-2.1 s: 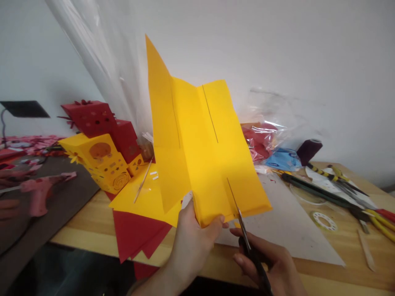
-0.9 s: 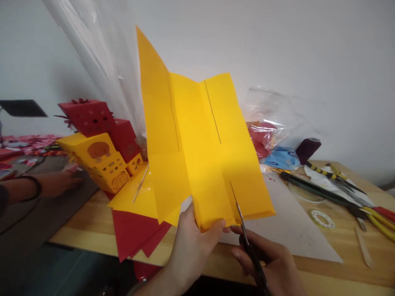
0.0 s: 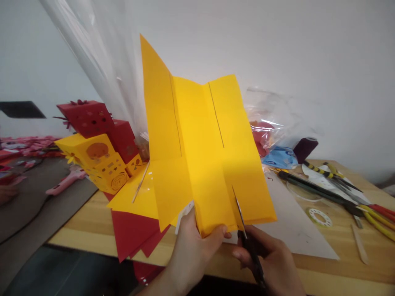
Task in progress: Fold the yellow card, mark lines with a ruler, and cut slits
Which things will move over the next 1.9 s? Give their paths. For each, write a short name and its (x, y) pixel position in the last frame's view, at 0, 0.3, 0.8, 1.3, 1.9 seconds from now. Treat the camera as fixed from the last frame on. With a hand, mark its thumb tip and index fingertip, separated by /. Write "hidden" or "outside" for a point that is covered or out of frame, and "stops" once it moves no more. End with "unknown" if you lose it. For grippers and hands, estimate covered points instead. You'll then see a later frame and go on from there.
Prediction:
left hand: (226, 223)/(221, 217) (226, 226)/(223, 221) (226, 227)/(223, 222) (229, 230)/(226, 223) (230, 233)/(228, 220)
right hand: (228, 246)/(232, 242) (231, 244)/(235, 238) (234, 247)/(230, 236) (236, 249)/(225, 235) (233, 244)/(229, 233)

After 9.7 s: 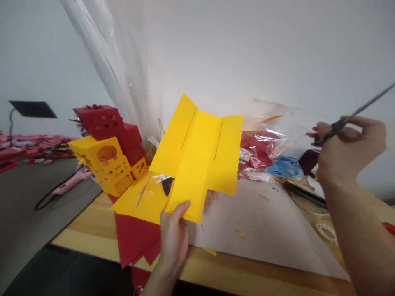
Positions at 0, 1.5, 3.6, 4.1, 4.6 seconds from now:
folded yellow card with marked lines: (197, 158) (250, 179) (221, 179) (221, 179) (213, 178)
black-handled scissors: (341, 125) hidden hidden hidden (246, 235)
left hand: (192, 200)/(180, 183) (185, 198)/(184, 190) (191, 201)/(188, 183) (193, 200)/(189, 182) (205, 215)/(198, 200)

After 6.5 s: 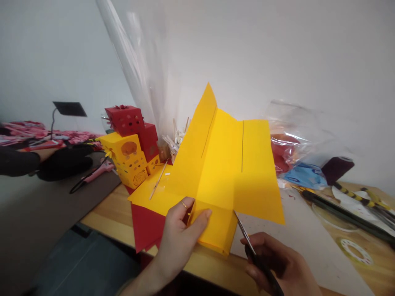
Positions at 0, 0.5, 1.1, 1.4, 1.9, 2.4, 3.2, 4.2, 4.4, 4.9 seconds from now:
folded yellow card with marked lines: (221, 173) (212, 169) (192, 170) (189, 173) (189, 168) (190, 183) (189, 189) (189, 192) (189, 193) (189, 196)
black-handled scissors: (253, 252) (249, 250) (254, 225) (257, 228) (260, 225) (256, 248) (246, 253) (246, 250) stops
left hand: (211, 207)/(205, 214) (206, 205)/(202, 200) (212, 205)/(212, 201) (209, 202)/(210, 196) (208, 202)/(210, 197) (229, 218)/(212, 200) (237, 220)/(218, 213) (237, 220)/(218, 212) (239, 221)/(220, 213) (238, 223)/(219, 215)
right hand: (240, 258)/(243, 251) (240, 261)/(236, 238) (235, 220)/(242, 212) (237, 218)/(243, 211) (239, 216)/(247, 210) (247, 256)/(242, 234) (239, 266)/(235, 240) (231, 262)/(234, 241) (228, 264)/(237, 242) (227, 262)/(236, 239)

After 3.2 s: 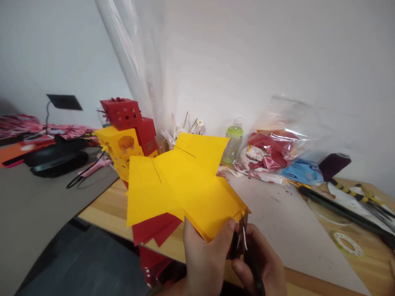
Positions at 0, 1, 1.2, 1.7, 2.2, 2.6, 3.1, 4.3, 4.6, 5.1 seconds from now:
folded yellow card with marked lines: (187, 183) (187, 186) (187, 187) (187, 190) (189, 190) (194, 174) (200, 185) (203, 192) (204, 190) (192, 169)
black-handled scissors: (243, 245) (243, 242) (243, 242) (244, 241) (246, 239) (275, 225) (273, 227) (274, 233) (272, 234) (255, 250)
left hand: (234, 213)/(216, 206) (235, 214)/(216, 205) (237, 215)/(218, 207) (236, 216)/(217, 209) (238, 218)/(222, 209) (236, 216)/(232, 202) (230, 213)/(226, 197) (216, 200)/(221, 192) (219, 202)/(221, 198) (211, 200)/(211, 196)
right hand: (235, 257)/(232, 233) (228, 254)/(232, 233) (225, 256)/(234, 235) (224, 254)/(234, 232) (226, 241)/(238, 233) (253, 220)/(258, 208) (247, 220)/(253, 209) (247, 222)/(254, 212) (246, 228)/(253, 217) (239, 249)/(238, 243)

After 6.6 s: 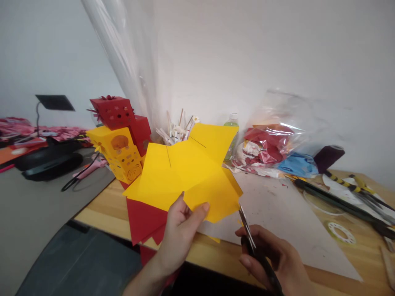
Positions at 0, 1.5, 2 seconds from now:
folded yellow card with marked lines: (191, 171) (213, 180) (232, 195)
black-handled scissors: (251, 243) (291, 210) (298, 226)
left hand: (207, 201)/(207, 198) (210, 225)/(209, 220) (186, 219)/(187, 207)
right hand: (232, 250)/(235, 241) (305, 208)/(265, 193) (270, 205)/(264, 197)

